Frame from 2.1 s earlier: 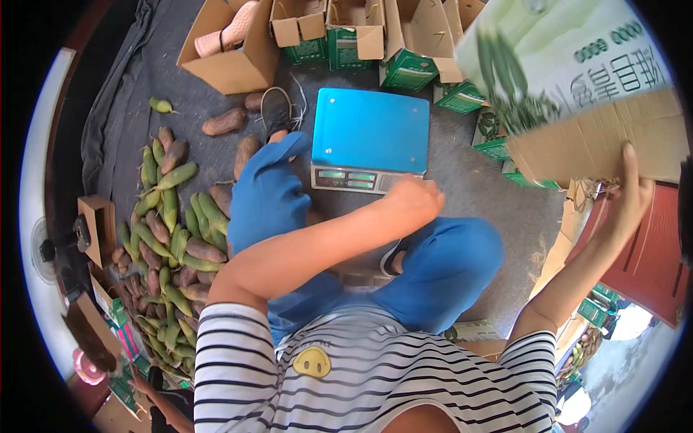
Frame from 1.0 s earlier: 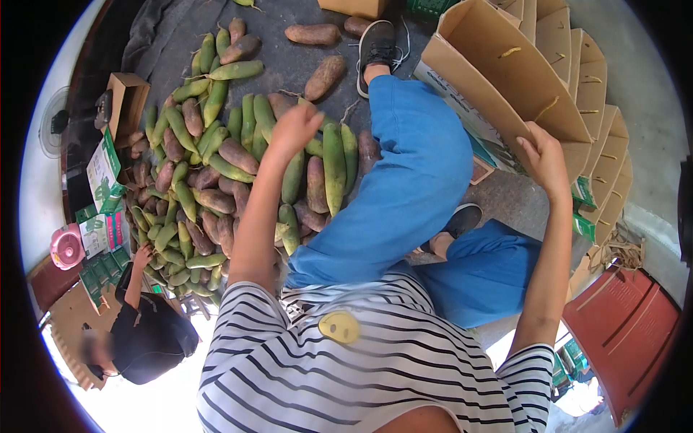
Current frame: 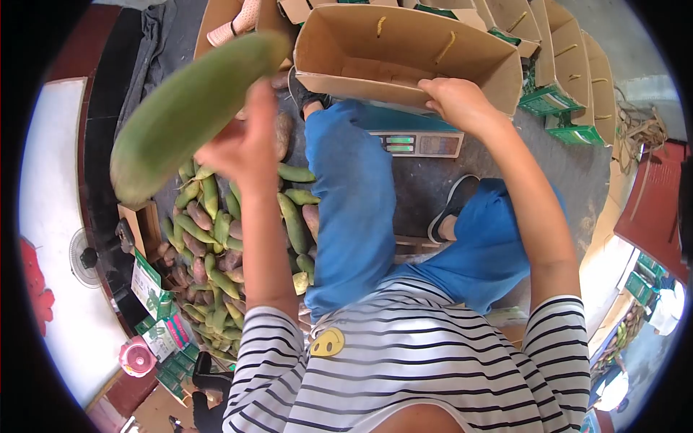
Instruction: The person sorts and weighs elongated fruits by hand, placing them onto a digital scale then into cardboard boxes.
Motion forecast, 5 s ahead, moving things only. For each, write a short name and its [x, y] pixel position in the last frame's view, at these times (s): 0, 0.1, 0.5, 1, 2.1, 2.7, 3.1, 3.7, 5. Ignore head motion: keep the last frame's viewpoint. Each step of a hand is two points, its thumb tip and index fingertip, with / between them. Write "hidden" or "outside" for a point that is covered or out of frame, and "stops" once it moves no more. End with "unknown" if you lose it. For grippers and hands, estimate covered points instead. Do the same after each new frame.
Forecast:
green and white cardboard box: [406, 60] [422, 62] [426, 79] [401, 70] [408, 70] [410, 81] [400, 81] [396, 62] [432, 56]
long green fruit: [195, 114] [317, 27] hidden hidden hidden hidden hidden [417, 95] [417, 95]
long green fruit: [306, 265] [306, 265] [306, 265] [306, 265] [412, 73] stops
purple-brown fruit: hidden hidden hidden hidden hidden [233, 244] [235, 234] [253, 236] [382, 75]
left hand: [264, 87]/[220, 76] [362, 52]/[342, 20] [353, 83]/[347, 54] [311, 283]/[302, 267] [319, 58]/[309, 47] [293, 265]/[280, 260] [241, 244]/[220, 231] [260, 244]/[243, 230] [407, 102]/[406, 90]
right hand: [431, 103]/[428, 91] [431, 105]/[427, 93] [431, 101]/[423, 88] [429, 102]/[426, 90] [431, 97]/[425, 83] [429, 96]/[422, 79] [427, 95]/[423, 77] [437, 105]/[434, 95] [468, 96]/[464, 82]

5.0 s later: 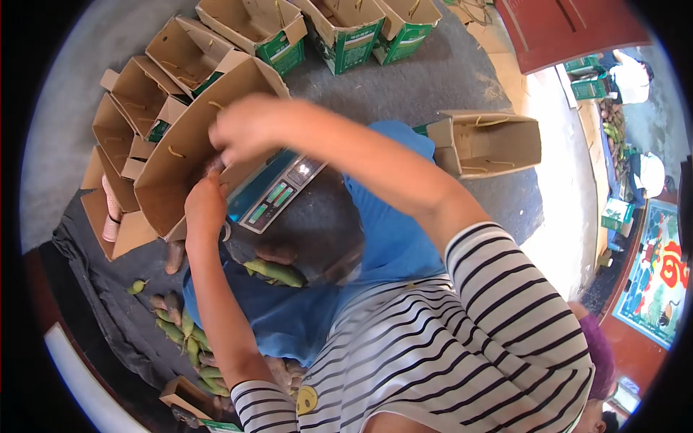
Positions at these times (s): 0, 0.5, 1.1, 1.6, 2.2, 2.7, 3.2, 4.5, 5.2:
green and white cardboard box: [200, 146] [211, 149] [205, 150] [199, 158] [188, 191] [191, 179] [192, 172] [188, 174] [212, 180]
green and white cardboard box: [482, 144] [481, 137] [494, 49] outside outside stops
long green fruit: hidden hidden hidden hidden hidden [268, 300] [220, 304] [230, 136] [230, 136]
left hand: [223, 187]/[216, 179] [223, 186]/[216, 179] [218, 189]/[217, 181] [217, 188]/[216, 180] [156, 285]/[147, 282] [276, 311]/[264, 317] [229, 306]/[215, 312] [301, 343]/[295, 359] [306, 341]/[294, 358]
right hand: [235, 151]/[232, 139] [487, 100]/[486, 114] [533, 69]/[531, 64] outside [220, 198]/[202, 177] [222, 181]/[218, 173] [222, 180]/[219, 171] [222, 183]/[219, 174] [226, 178]/[217, 166]

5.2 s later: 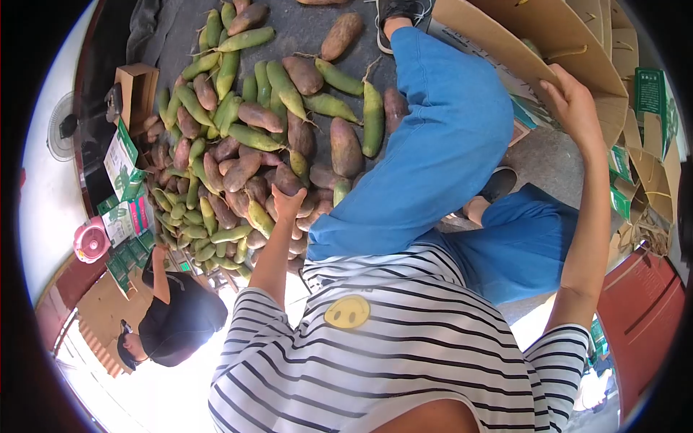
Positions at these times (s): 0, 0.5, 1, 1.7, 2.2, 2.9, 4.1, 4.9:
green and white cardboard box: [531, 60] [532, 45] [553, 44] [543, 60] [531, 51] [535, 57] [536, 71] [547, 49]
purple-brown fruit: [287, 181] [291, 191] outside [485, 25] stops
large purple-brown fruit: [345, 147] [345, 147] [345, 147] [345, 147] [345, 146] [335, 39] [537, 54] [517, 30]
left hand: [305, 190]/[271, 184] [301, 178]/[282, 195] [447, 2]/outside [340, 119]/[327, 103] [359, 148]/[330, 143] [346, 53]/[318, 30] [535, 70]/[533, 42] [516, 68]/[517, 61]
right hand: [544, 83]/[547, 68] [547, 84]/[550, 70] [547, 88]/[554, 83] [542, 89]/[547, 80] [539, 86]/[542, 74] [540, 91]/[545, 84] [572, 89]/[578, 93] [588, 50]/[594, 43]

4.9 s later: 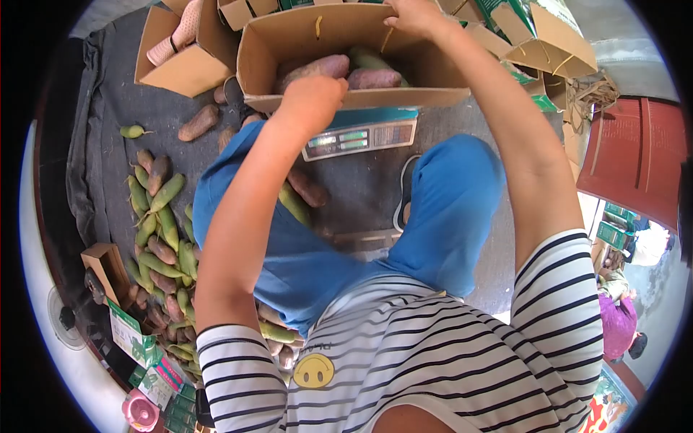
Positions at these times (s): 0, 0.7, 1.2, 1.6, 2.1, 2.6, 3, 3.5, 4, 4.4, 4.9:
green and white cardboard box: [352, 60] [505, 130] [520, 265] [497, 316] [499, 319] [503, 313] [510, 301] stops
green and white cardboard box: [541, 35] [541, 35] [541, 35] [541, 35] [541, 35] [541, 35] [541, 35] [542, 19] [396, 41] [352, 67] [370, 60]
left hand: [335, 102]/[334, 95] [464, 145]/[464, 144] [548, 222]/[549, 215] [451, 104]/[450, 92] [405, 106]/[402, 92] [407, 115]/[405, 102] [398, 119]/[393, 107] [384, 145]/[379, 133] [384, 163]/[385, 155] [383, 163]/[380, 152] [296, 107]/[291, 82]
right hand: [391, 21]/[394, 8] [527, 134]/[531, 130] [514, 297]/[514, 298] [491, 340]/[487, 347] [514, 310]/[508, 312] [508, 299]/[506, 300] [584, 169]/[574, 174] [557, 30]/[561, 29] [462, 82]/[461, 72] [404, 86]/[397, 70] [380, 84]/[373, 78]

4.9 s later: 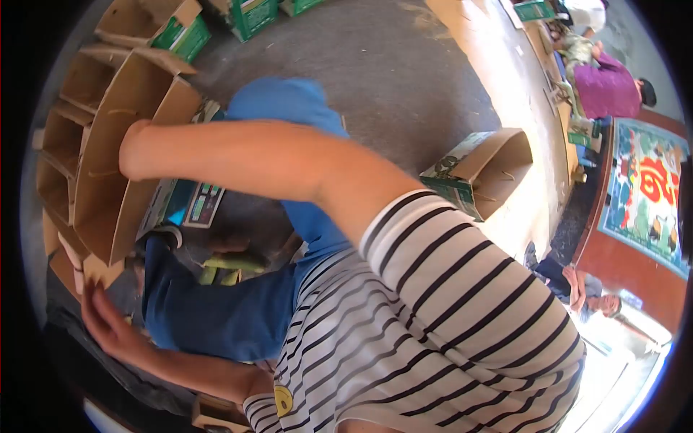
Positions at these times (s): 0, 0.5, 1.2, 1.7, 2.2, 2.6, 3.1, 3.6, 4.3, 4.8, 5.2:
green and white cardboard box: [132, 157] [132, 193] [127, 213] [119, 197] [114, 198] [123, 198] [125, 206] [122, 204] [121, 162] [125, 195] [126, 213]
small yellow-green fruit: hidden [269, 327] [273, 318] [197, 344] [123, 189] hidden hidden hidden hidden hidden hidden
yellow-green fruit: hidden hidden [308, 360] [308, 360] [308, 360] [308, 360] [307, 359] [303, 352] [77, 276] [101, 293] [101, 293]
left hand: [106, 292]/[96, 280] [274, 326]/[264, 332] [268, 317]/[266, 328] [197, 355]/[192, 362] [132, 292]/[122, 296] [321, 339]/[314, 345] [310, 351]/[309, 366] [309, 347]/[301, 360] [88, 282]/[80, 284] [275, 338]/[265, 345] [277, 360]/[259, 367]

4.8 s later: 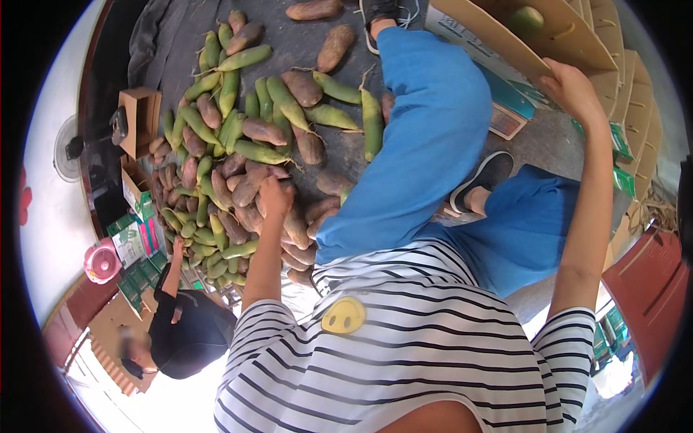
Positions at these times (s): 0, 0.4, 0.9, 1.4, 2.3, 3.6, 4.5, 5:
green and white cardboard box: [525, 45] [515, 45] [513, 42] [522, 41] [524, 58] [524, 45] [518, 41] [503, 34]
brown fruit: [249, 186] [252, 179] [251, 179] [304, 150] hidden hidden hidden hidden
brown fruit: [296, 225] [296, 225] [296, 225] [296, 225] [296, 225] [312, 113] [513, 50] hidden
left hand: [290, 187]/[276, 176] [254, 190]/[238, 169] [266, 191]/[254, 171] [311, 152]/[290, 139] [293, 185]/[280, 180] [321, 119]/[310, 104] [319, 168]/[306, 159] [340, 220]/[333, 206]
right hand: [546, 79]/[543, 64] [543, 82]/[540, 66] [541, 86]/[539, 69] [551, 98]/[550, 86] [547, 95]/[544, 80] stops

